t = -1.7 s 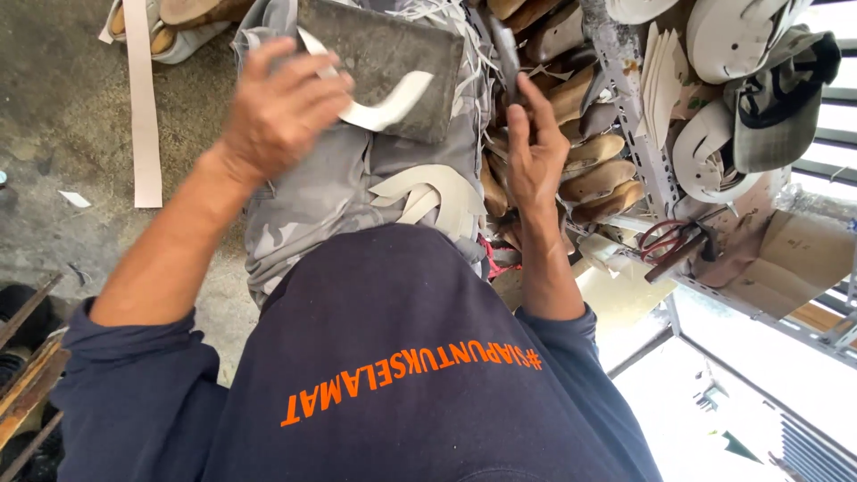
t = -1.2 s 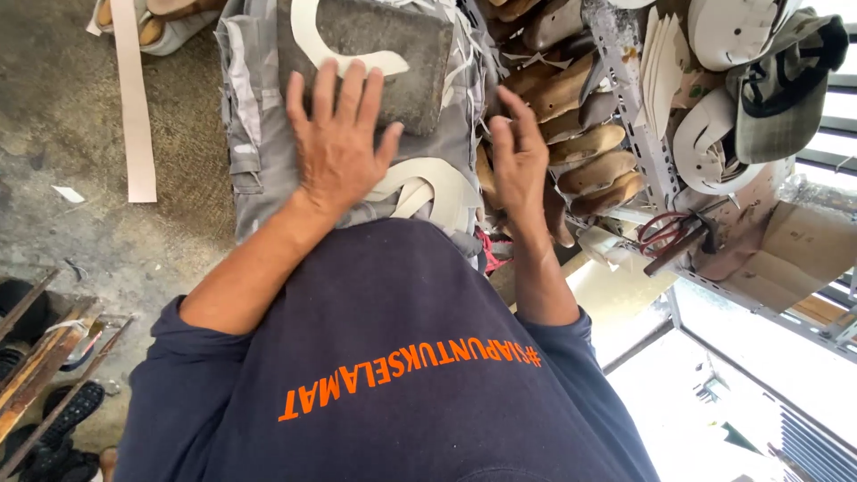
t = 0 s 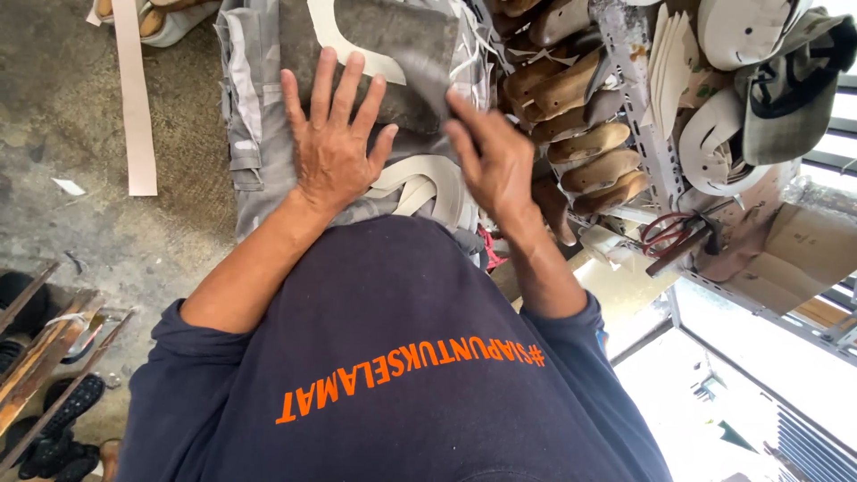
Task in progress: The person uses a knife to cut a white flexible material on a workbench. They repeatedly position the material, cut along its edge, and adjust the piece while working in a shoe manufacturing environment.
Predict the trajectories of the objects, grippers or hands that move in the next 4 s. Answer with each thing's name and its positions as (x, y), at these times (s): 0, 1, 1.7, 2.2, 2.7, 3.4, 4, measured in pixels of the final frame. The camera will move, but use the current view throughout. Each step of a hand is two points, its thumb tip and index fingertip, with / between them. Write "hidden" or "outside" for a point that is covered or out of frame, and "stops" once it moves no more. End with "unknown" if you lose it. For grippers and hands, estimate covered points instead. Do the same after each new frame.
steel skiving knife: (426, 80) (403, 84) (398, 72) (396, 75) (405, 87) (410, 88) (396, 79)
white U-shaped strip: (340, 50) (345, 55) (341, 46) (345, 44) (356, 51) stops
left hand: (397, 126)/(382, 77) (398, 120)/(386, 82) (399, 118)/(387, 81) (377, 117)/(354, 49) (389, 133)/(351, 54) (376, 124)/(373, 69) (378, 123)/(362, 61)
right hand: (451, 127)/(456, 92) (435, 115)/(433, 83) (431, 108)/(428, 72) (431, 114)/(427, 79) (435, 123)/(434, 90) (435, 131)/(432, 100) (423, 125)/(422, 93)

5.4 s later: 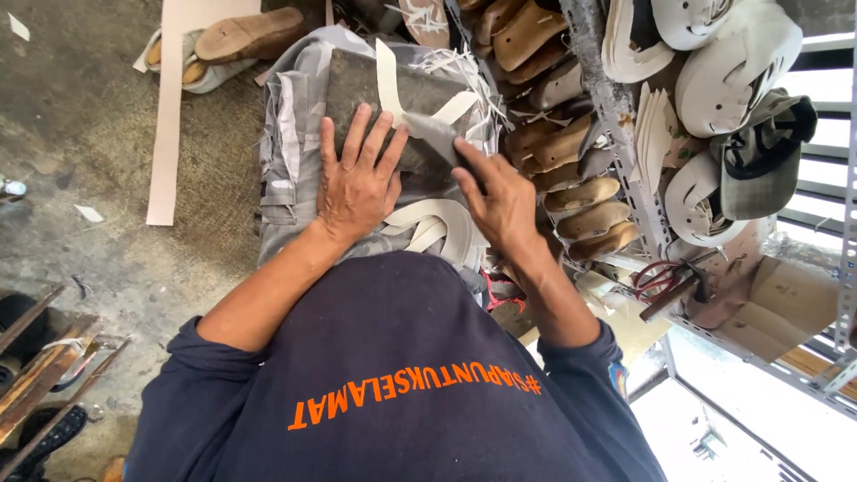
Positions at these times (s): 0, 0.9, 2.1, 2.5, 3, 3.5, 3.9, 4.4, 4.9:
steel skiving knife: (433, 134) (404, 124) (405, 127) (412, 125) (390, 95) (388, 79) (526, 67) (564, 163) (562, 184)
white U-shaped strip: (402, 123) (405, 122) (424, 132) (429, 138) (430, 123) (475, 101) (427, 176) (646, 71) hidden
left hand: (394, 167)/(408, 127) (397, 162)/(407, 133) (413, 180)/(414, 150) (411, 177)/(416, 148) (414, 173)/(417, 149) (417, 166)/(428, 139) (411, 172)/(423, 167) (611, 59)/(643, 59) unknown
right hand: (457, 173)/(457, 146) (433, 160)/(428, 137) (426, 167)/(424, 140) (429, 163)/(427, 137) (412, 141)/(411, 112) (419, 106)/(418, 76) (537, 116)/(546, 89) (564, 201)/(565, 185) (561, 221)/(561, 204)

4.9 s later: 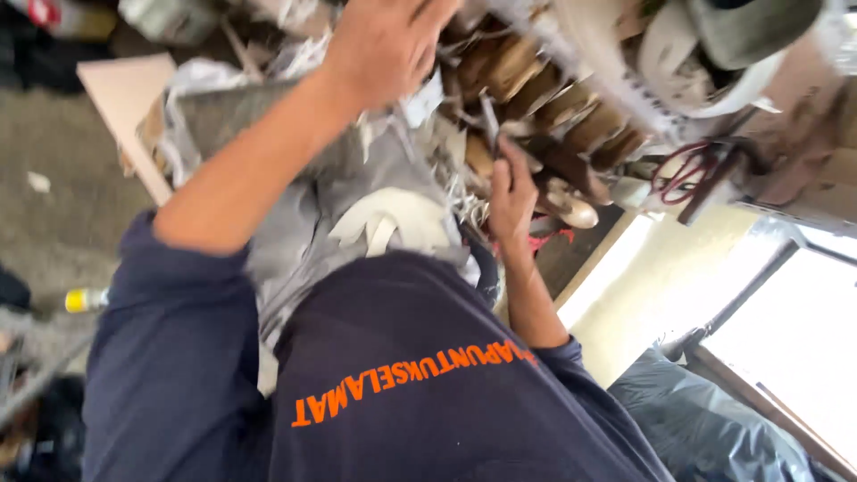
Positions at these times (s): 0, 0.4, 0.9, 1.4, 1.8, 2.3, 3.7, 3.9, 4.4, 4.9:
steel skiving knife: (490, 120) (456, 125) (443, 143) (393, 142) (320, 161) (314, 159) (276, 97) (298, 143) (244, 102) (285, 150)
white U-shaped strip: (402, 204) (402, 204) (393, 199) (263, 127) (276, 118) (282, 121) (285, 123) (284, 123) (291, 117) (300, 121)
right hand: (503, 163)/(501, 142) (482, 169)/(471, 144) (465, 187)/(456, 161) (410, 191)/(419, 153) (349, 197)/(352, 167) (344, 191)/(341, 165) (314, 123)/(302, 96) (331, 165)/(322, 135) (300, 137)/(287, 107) (324, 178)/(315, 148)

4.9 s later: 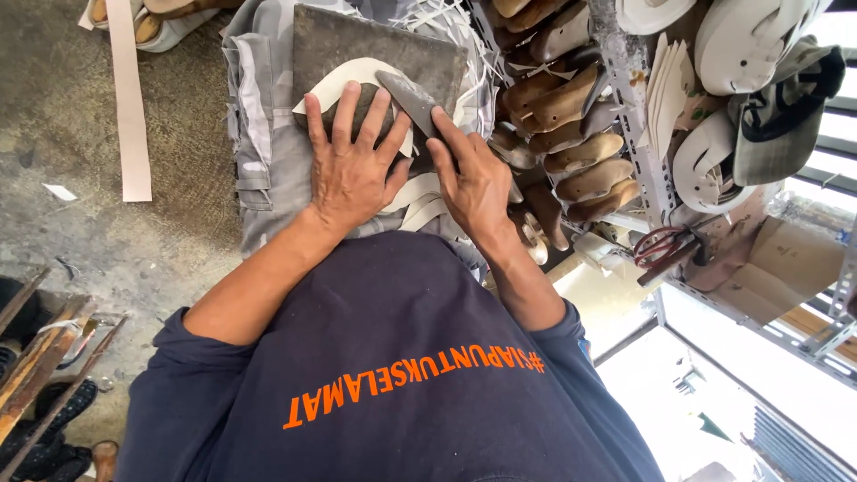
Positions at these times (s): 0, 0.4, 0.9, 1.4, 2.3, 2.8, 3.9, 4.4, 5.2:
steel skiving knife: (408, 99) (385, 41) (407, 96) (415, 108) (388, 74) (409, 29) (494, 96) (429, 119) (431, 122)
white U-shaped strip: (371, 70) (384, 71) (379, 73) (390, 83) (398, 71) (403, 90) (351, 94) (341, 92) (356, 81)
left hand: (410, 156)/(410, 116) (423, 158)/(413, 116) (409, 148)/(405, 112) (405, 151)/(414, 118) (404, 142)/(414, 112) (403, 136)/(417, 112) (411, 151)/(407, 108) (410, 151)/(398, 101) (402, 151)/(397, 108)
right hand: (434, 144)/(441, 111) (428, 101)/(431, 62) (430, 135)/(436, 104) (437, 150)/(444, 120) (417, 117)/(414, 86) (441, 83)/(446, 46) (502, 147)/(519, 112) (450, 162)/(457, 133) (457, 161)/(462, 129)

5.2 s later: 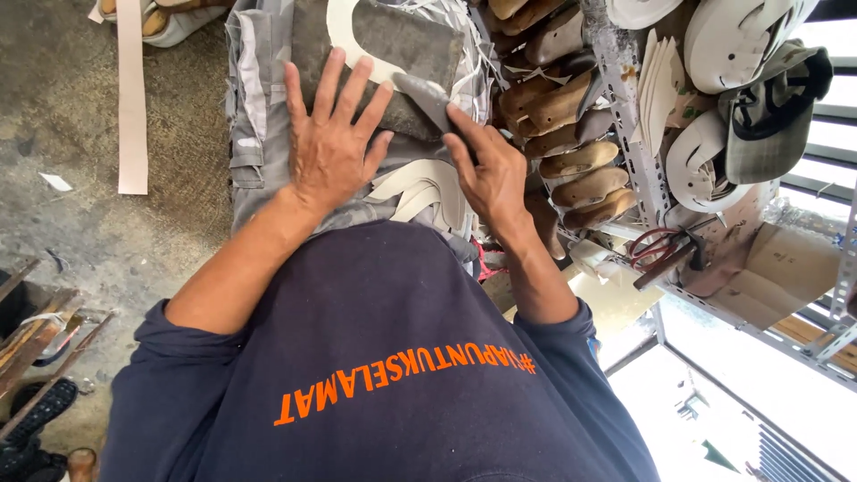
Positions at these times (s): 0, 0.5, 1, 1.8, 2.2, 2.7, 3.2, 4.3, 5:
steel skiving knife: (424, 98) (412, 86) (412, 84) (420, 79) (415, 96) (379, 74) (406, 93) (437, 82) (373, 71)
white U-shaped strip: (352, 55) (353, 48) (353, 50) (367, 55) (369, 66) (371, 54) (374, 74) (391, 81) (403, 81)
left hand: (396, 129)/(391, 83) (391, 120)/(391, 84) (393, 120)/(393, 86) (393, 136)/(378, 74) (384, 131)/(386, 85) (382, 123)/(386, 95) (387, 134)/(382, 91) (399, 137)/(398, 88) (399, 147)/(396, 106)
right hand: (450, 138)/(455, 107) (439, 123)/(440, 92) (442, 123)/(442, 91) (449, 124)/(452, 92) (443, 134)/(445, 103) (413, 121)/(415, 86) (434, 134)/(437, 102) (455, 121)/(462, 87) (408, 114)/(410, 80)

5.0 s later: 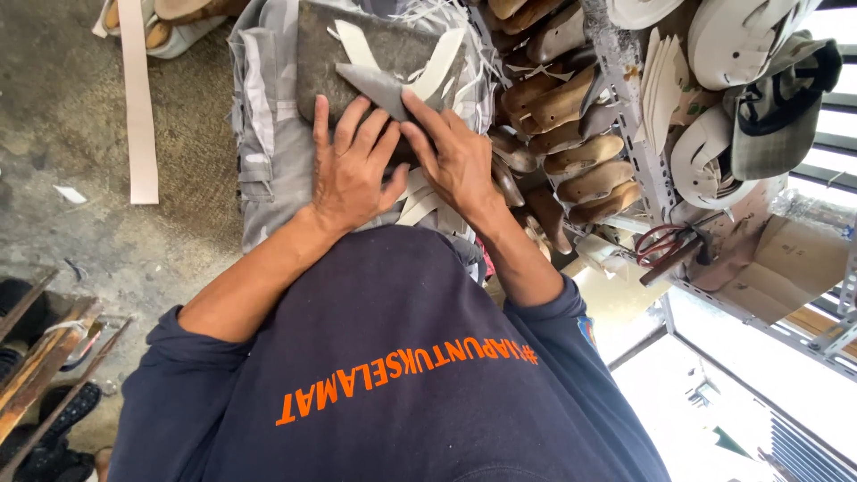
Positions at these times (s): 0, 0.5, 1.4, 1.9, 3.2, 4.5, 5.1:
steel skiving knife: (375, 88) (410, 116) (362, 77) (361, 68) (607, 154) (516, 101) (448, 76)
white U-shaped strip: (404, 96) (416, 109) (415, 99) (432, 84) hidden hidden hidden
white U-shaped strip: (420, 181) (420, 181) (420, 181) (420, 181) (420, 181) (353, 63) (356, 55)
right hand: (411, 129)/(411, 96) (434, 153)/(438, 121) (394, 127)/(399, 93) (397, 105)/(395, 63) (595, 188)/(605, 170) (529, 146)/(538, 119) (456, 130)/(470, 96)

